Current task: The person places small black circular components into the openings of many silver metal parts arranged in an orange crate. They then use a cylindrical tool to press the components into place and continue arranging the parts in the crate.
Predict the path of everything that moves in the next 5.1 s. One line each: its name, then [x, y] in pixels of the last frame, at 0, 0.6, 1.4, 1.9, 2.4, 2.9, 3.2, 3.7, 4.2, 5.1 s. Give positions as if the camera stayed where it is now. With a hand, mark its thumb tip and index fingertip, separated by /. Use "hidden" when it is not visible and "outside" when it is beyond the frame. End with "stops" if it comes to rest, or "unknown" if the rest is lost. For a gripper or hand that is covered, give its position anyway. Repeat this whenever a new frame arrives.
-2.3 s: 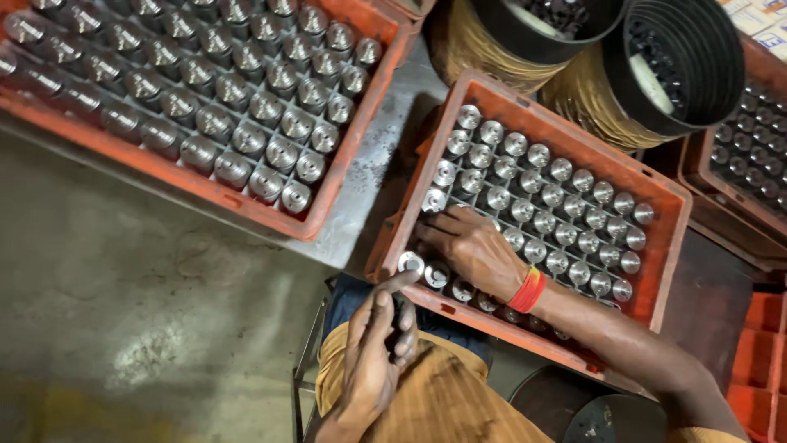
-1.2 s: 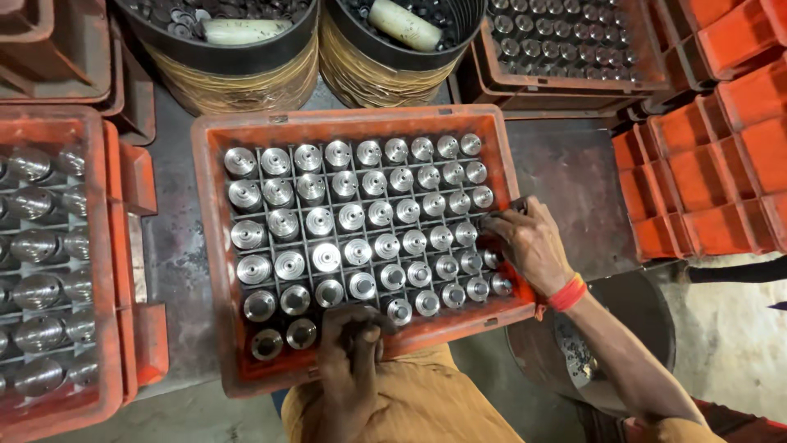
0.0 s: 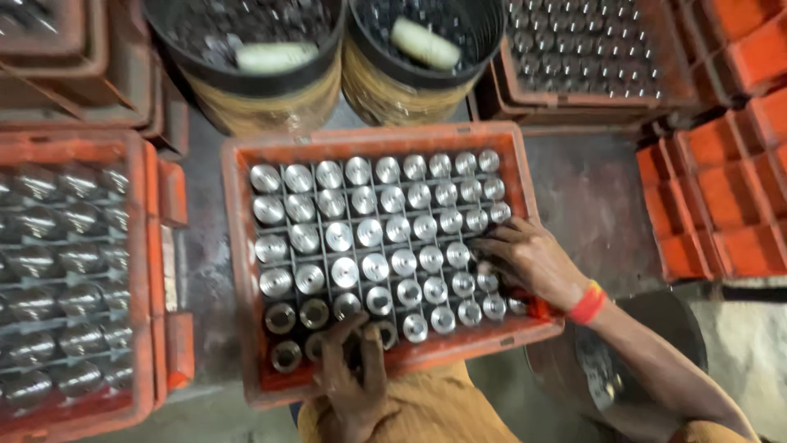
handful of small black caps: [354, 351] [359, 328] [345, 328] [431, 340] [374, 326] [394, 331] [438, 330] [380, 322] [371, 321] [321, 325]
left hand: [370, 340]/[359, 329] [372, 304]/[363, 297] [359, 307]/[353, 295] [424, 313]/[437, 295] [363, 292]/[384, 299] [383, 295]/[408, 307] [430, 300]/[447, 331] [374, 286]/[388, 280] [394, 297]/[405, 288] [296, 297]/[324, 295]
right hand: [485, 270]/[477, 244] [378, 74]/[363, 46] [447, 15]/[432, 41] [410, 342]/[410, 331] [484, 257]/[478, 235] [470, 280]/[463, 248] [450, 312]/[442, 297] [439, 273]/[433, 258] [434, 267]/[429, 250] [402, 271]/[394, 245]

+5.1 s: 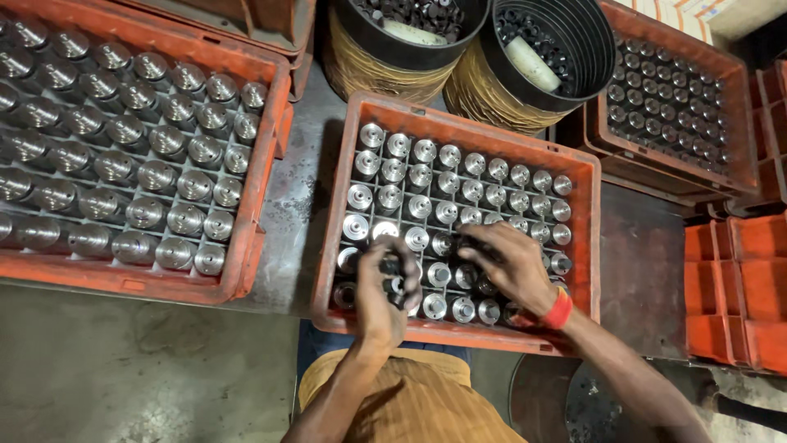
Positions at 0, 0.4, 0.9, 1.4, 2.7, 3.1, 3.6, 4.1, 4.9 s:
handful of small black caps: [393, 273] [401, 278] [422, 280] [382, 270] [390, 262] [351, 290] [355, 277] [426, 284] [426, 281]
left hand: [382, 241]/[403, 249] [396, 246]/[416, 250] [421, 254]/[430, 237] [365, 246]/[388, 224] [399, 249]/[396, 230] [301, 287]/[340, 262] [301, 275]/[339, 244] [387, 257]/[438, 246] [383, 255]/[430, 228]
right hand: [464, 255]/[463, 231] [439, 255]/[449, 244] [446, 255]/[440, 243] [426, 255]/[416, 232] [418, 261]/[405, 232] [370, 235]/[362, 219] [398, 219]/[392, 204] [447, 319]/[448, 304] [560, 245]/[560, 232]

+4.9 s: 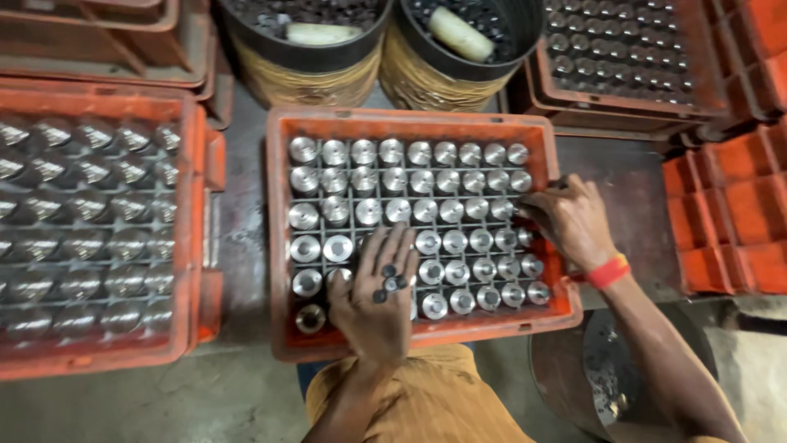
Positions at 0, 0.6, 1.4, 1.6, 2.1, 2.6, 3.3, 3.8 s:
handful of small black caps: [390, 283] [400, 284] [407, 287] [412, 297] [393, 292] [399, 291] [388, 296] [392, 294]
left hand: [338, 267]/[385, 227] [352, 261]/[410, 230] [354, 262]/[409, 232] [368, 262]/[424, 239] [345, 263]/[401, 227] [347, 263]/[401, 226] [342, 265]/[396, 224] [343, 267]/[390, 224]
right hand: [530, 212]/[527, 199] [457, 272]/[456, 256] [477, 250]/[474, 223] [436, 302]/[423, 276] [494, 209]/[483, 194] [444, 278]/[438, 246] [466, 218]/[453, 202] [421, 299]/[409, 269]

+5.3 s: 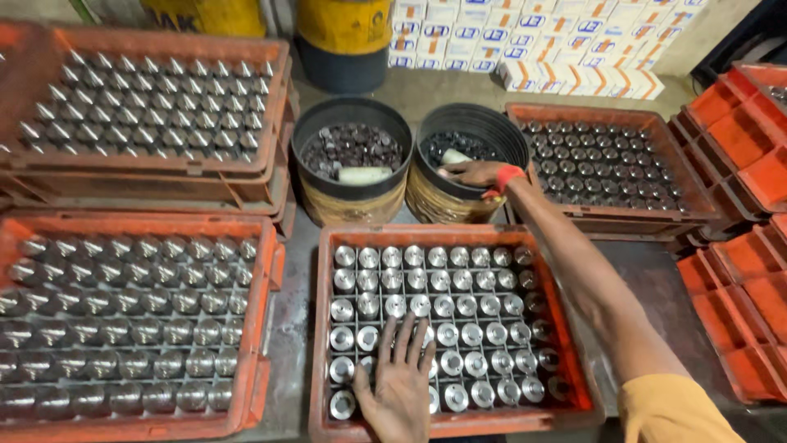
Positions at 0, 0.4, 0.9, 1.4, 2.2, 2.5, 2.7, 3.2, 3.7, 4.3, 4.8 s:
handful of small black caps: hidden hidden [489, 155] [474, 203] [397, 371] [384, 369] [394, 373] [380, 370] [395, 370] [382, 375] [373, 379]
left hand: [355, 362]/[395, 317] [354, 363]/[395, 317] [360, 360]/[399, 327] [374, 355]/[412, 326] [382, 348]/[391, 346] [366, 345]/[384, 338] [396, 348]/[394, 318] [363, 350]/[372, 352] [375, 345]/[388, 325] [353, 353]/[358, 326] [350, 358]/[372, 362]
right hand: [436, 180]/[435, 169] [446, 158]/[449, 150] [482, 122]/[476, 125] [471, 175]/[461, 188] [438, 304]/[432, 288] [439, 309]/[432, 301] [430, 325]/[415, 303] [427, 304]/[406, 297] [412, 322]/[405, 314] [387, 297]/[379, 280] [370, 305]/[351, 296]

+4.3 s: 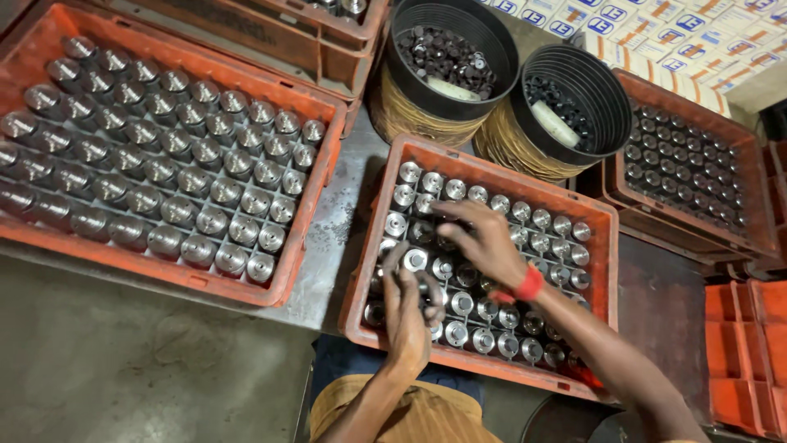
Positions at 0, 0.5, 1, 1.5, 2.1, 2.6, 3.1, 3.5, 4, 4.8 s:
handful of small black caps: [422, 298] [413, 299] [419, 296] [471, 314] [477, 317] [470, 319] [469, 316] [489, 323] [475, 319] [477, 311]
left hand: [402, 268]/[408, 245] [396, 272]/[415, 283] [416, 271]/[415, 250] [466, 293]/[478, 295] [490, 299]/[493, 292] [477, 303]/[485, 294] [460, 281]/[479, 294] [498, 306]/[503, 297] [481, 287]/[493, 289] [472, 282]/[489, 281]
right hand: [441, 227]/[436, 207] [420, 228]/[404, 214] [443, 243]/[434, 228] [571, 276]/[573, 261] [562, 277]/[566, 259] [572, 269]/[569, 255] [553, 256]/[555, 238] [515, 319]/[509, 305] [537, 252]/[536, 234] [521, 245]/[514, 228]

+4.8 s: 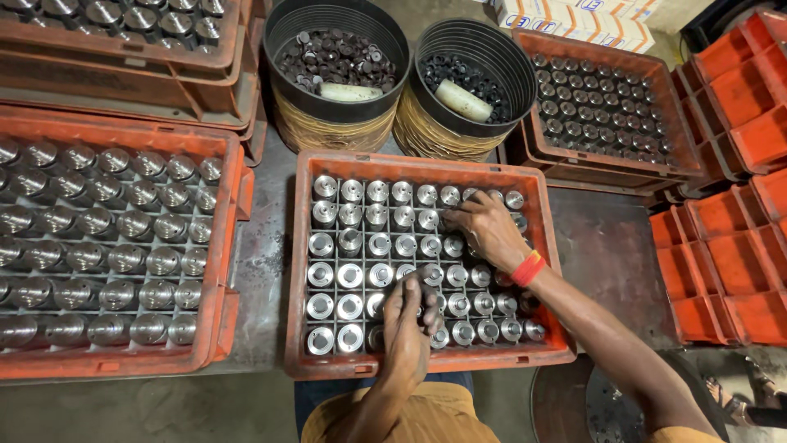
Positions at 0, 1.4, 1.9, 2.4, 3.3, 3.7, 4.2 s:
handful of small black caps: [423, 308] [406, 302] hidden hidden hidden hidden hidden
handful of small black caps: hidden hidden hidden hidden [494, 81] [415, 297] [350, 302]
left hand: [411, 281]/[430, 274] [361, 298]/[392, 251] [350, 301]/[378, 250] [348, 300]/[377, 249] [346, 295]/[381, 248] [391, 281]/[417, 262] [324, 292]/[344, 262]
right hand: [458, 228]/[447, 213] [424, 322]/[413, 286] [414, 215]/[409, 205] [442, 121]/[441, 108] [505, 33]/[482, 55] [398, 292]/[398, 283] [410, 218]/[405, 196]

